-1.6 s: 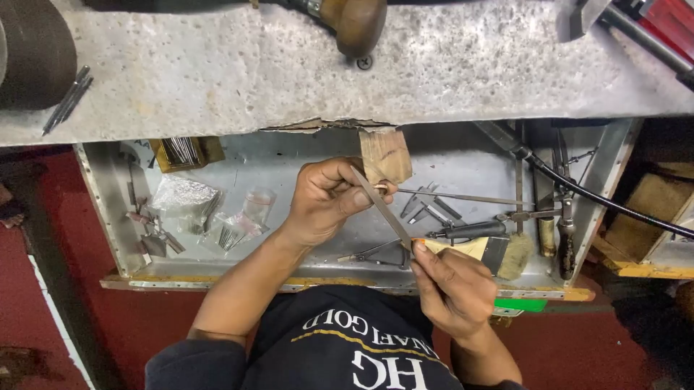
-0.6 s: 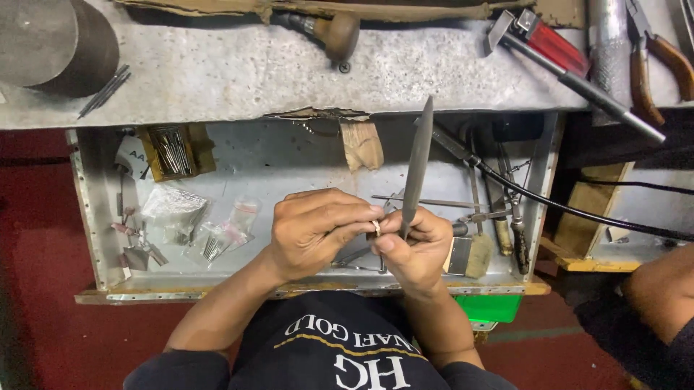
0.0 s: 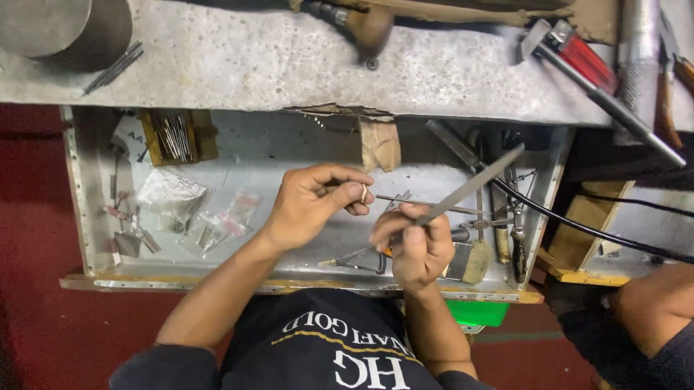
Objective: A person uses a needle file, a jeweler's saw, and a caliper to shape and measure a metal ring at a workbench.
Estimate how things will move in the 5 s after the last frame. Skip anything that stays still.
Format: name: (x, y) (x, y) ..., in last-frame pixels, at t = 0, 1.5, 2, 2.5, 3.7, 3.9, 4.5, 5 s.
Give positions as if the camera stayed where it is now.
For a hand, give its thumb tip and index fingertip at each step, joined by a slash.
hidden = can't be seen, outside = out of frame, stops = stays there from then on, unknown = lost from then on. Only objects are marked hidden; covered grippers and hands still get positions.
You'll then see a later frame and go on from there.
small gold ring: (363, 194) (363, 181) (355, 209) (363, 213) (365, 228) (365, 230) (384, 248) (383, 249)
tapered flat metal file: (468, 187) (383, 215) (439, 174) (447, 183) stops
left hand: (360, 188)/(369, 180) (357, 171)/(366, 168) (355, 224)/(354, 210) (363, 229)/(359, 215) (366, 240)/(362, 227) (369, 249)/(362, 226) (382, 257)/(382, 246) (383, 258)/(380, 243)
right hand: (416, 227)/(403, 205) (387, 236)/(390, 218) (454, 190)/(456, 181) (483, 196)/(485, 190) (454, 204)/(462, 199) (452, 201)/(459, 197) (388, 250)/(390, 238) (388, 250)/(389, 237)

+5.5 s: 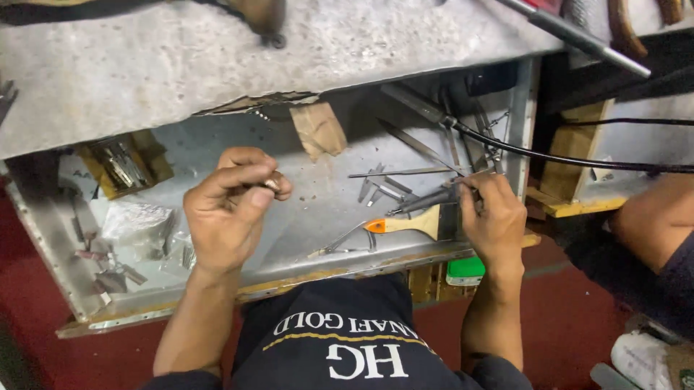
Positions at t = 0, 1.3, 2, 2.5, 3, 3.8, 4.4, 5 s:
small gold ring: (271, 185) (313, 157) (319, 160) stops
jeweler's saw: (477, 157) (484, 187) (491, 220) (340, 128) (327, 137) (338, 152) (333, 133) (335, 149)
left hand: (269, 191)/(268, 170) (310, 155)/(308, 146) (316, 160)/(313, 150) (319, 161)/(316, 149) (320, 162)/(317, 149) (319, 164)/(316, 150) (316, 160)/(313, 152) (313, 161)/(316, 159)
right hand: (463, 183)/(467, 182) (529, 226)/(538, 198) (478, 236)/(480, 208) (330, 199)/(329, 170) (326, 196)/(324, 169) (335, 207)/(331, 183) (329, 201)/(326, 178) (331, 206)/(330, 185)

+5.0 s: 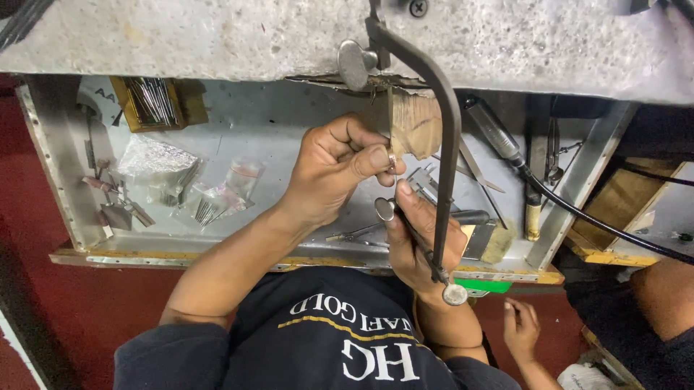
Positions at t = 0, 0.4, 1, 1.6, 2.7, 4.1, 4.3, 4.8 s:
small gold ring: (391, 159) (393, 160) (392, 158) (390, 208) (392, 165) stops
jeweler's saw: (426, 152) (432, 130) (432, 154) (571, 196) (455, 122) (451, 143) (449, 148) (445, 144)
left hand: (385, 153)/(384, 150) (387, 154)/(382, 145) (386, 152)/(385, 151) (382, 203)/(389, 190) (384, 157)/(385, 151) (387, 159)/(383, 148) stops
right hand: (391, 208)/(396, 185) (395, 209)/(397, 182) (399, 218)/(404, 190) (394, 218)/(407, 193) (394, 207)/(401, 172) (401, 224)/(403, 188) (398, 226)/(400, 191) (399, 219)/(402, 186)

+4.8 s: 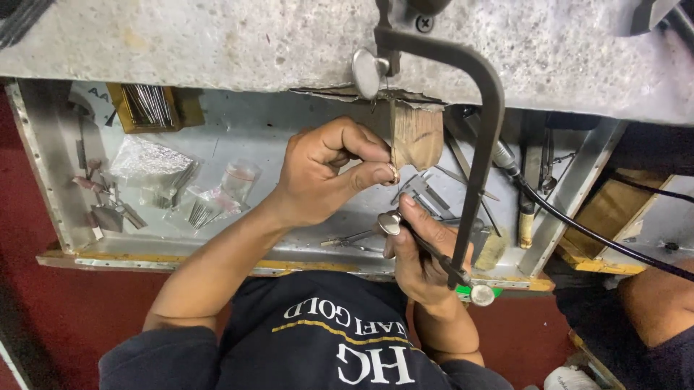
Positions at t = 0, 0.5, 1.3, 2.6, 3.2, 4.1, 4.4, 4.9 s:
small gold ring: (395, 174) (395, 175) (395, 176) (386, 188) (394, 177) stops
jeweler's saw: (445, 154) (449, 158) (484, 132) (511, 159) (451, 131) (441, 186) (445, 154) (446, 170)
left hand: (387, 171)/(382, 159) (389, 173)/(383, 157) (388, 169)/(383, 158) (379, 184)/(380, 170) (393, 176)/(385, 159) stops
right hand: (397, 227)/(401, 195) (404, 233)/(405, 200) (401, 224)/(407, 190) (413, 231)/(426, 198) (392, 219)/(402, 183) (393, 231)/(400, 200) (393, 222)/(397, 189) (393, 226)/(397, 196)

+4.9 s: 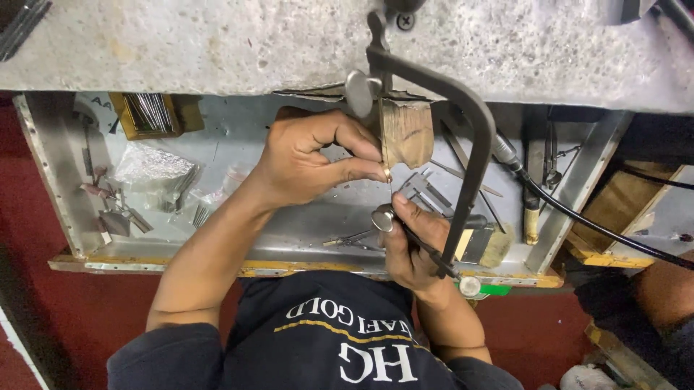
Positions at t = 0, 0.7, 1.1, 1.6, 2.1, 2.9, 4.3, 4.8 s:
jeweler's saw: (442, 165) (438, 149) (437, 146) (439, 170) (438, 144) (449, 136) (438, 166) (440, 159)
left hand: (389, 171)/(379, 155) (383, 170)/(377, 163) (380, 168)/(372, 158) (379, 170)/(371, 160) (388, 170)/(379, 161) (377, 166)/(376, 167) stops

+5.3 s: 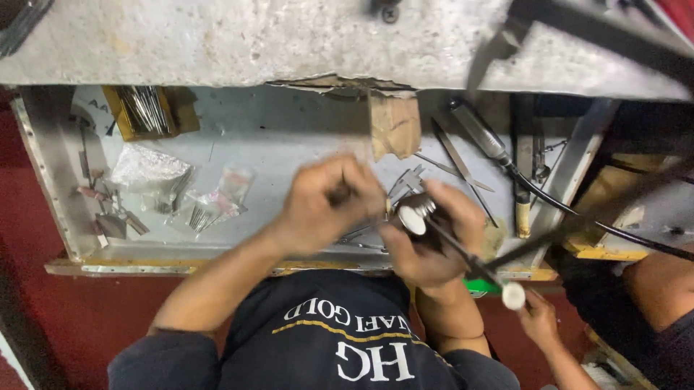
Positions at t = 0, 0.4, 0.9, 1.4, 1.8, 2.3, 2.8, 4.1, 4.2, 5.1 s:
small gold ring: (386, 206) (393, 244) (412, 258) (409, 257) (411, 263) (406, 251) (373, 194) (380, 165) stops
jeweler's saw: (553, 152) (619, 252) (641, 281) (672, 278) (685, 285) (659, 282) (620, 203) (437, 137) (435, 139) (429, 178)
left hand: (381, 200)/(376, 197) (390, 237)/(394, 222) (411, 277)/(417, 265) (410, 281)/(393, 261) (413, 280)/(394, 261) (401, 265)/(401, 250) (372, 208)/(364, 155) (372, 159)/(377, 156) stops
right hand: (380, 230)/(431, 181) (380, 250)/(397, 239) (414, 245)/(420, 237) (411, 251)/(423, 238) (416, 252)/(426, 242) (415, 244)/(422, 238) (430, 239)/(418, 187) (377, 205)/(384, 179) (376, 206)/(383, 181) (379, 227)/(380, 200)

